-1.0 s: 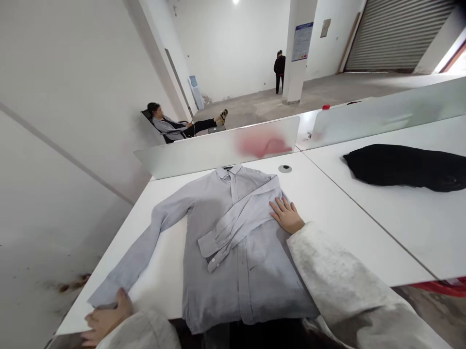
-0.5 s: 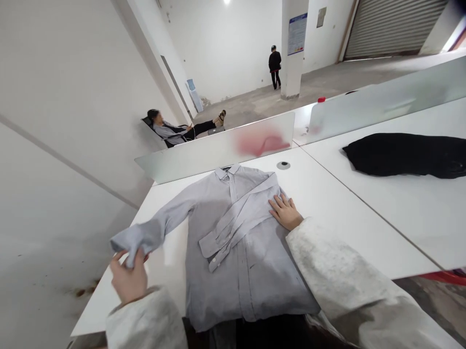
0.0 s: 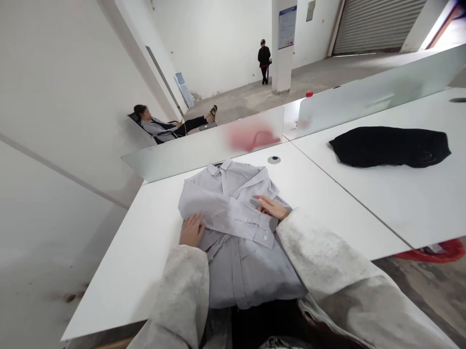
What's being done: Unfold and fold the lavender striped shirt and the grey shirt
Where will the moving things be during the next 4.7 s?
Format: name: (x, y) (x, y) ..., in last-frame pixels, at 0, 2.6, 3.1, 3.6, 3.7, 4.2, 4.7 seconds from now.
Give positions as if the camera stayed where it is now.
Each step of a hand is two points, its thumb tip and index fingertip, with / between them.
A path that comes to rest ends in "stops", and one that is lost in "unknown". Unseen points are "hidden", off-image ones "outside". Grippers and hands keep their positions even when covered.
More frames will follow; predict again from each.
lavender striped button-up shirt: (234, 233) (242, 256) (264, 315) (239, 261) (235, 240) (233, 224) (243, 214)
left hand: (204, 223)/(205, 216) (205, 330)/(202, 329) unknown
right hand: (257, 201)/(252, 198) (326, 282)/(320, 282) outside (314, 204)/(297, 201) (283, 179)/(276, 170) (257, 199)/(255, 190) (227, 231)/(218, 219)

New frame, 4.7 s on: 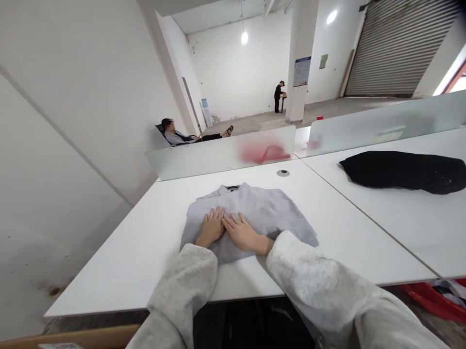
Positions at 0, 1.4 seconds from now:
right hand: (230, 231)/(222, 219) (291, 218)/(289, 205)

